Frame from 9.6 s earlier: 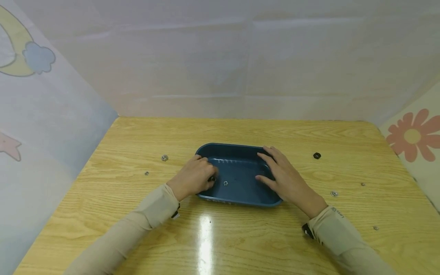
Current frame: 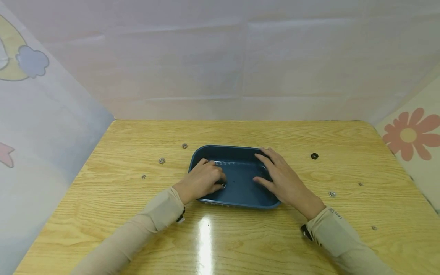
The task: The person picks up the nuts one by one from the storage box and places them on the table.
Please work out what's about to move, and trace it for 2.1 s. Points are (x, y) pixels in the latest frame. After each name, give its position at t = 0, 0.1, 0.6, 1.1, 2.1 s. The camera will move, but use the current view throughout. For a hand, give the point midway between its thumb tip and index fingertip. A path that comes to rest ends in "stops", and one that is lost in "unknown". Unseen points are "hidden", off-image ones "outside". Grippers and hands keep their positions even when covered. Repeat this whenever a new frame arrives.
small silver hex nut: hidden (223, 186) (224, 183) (222, 180) (208, 176)

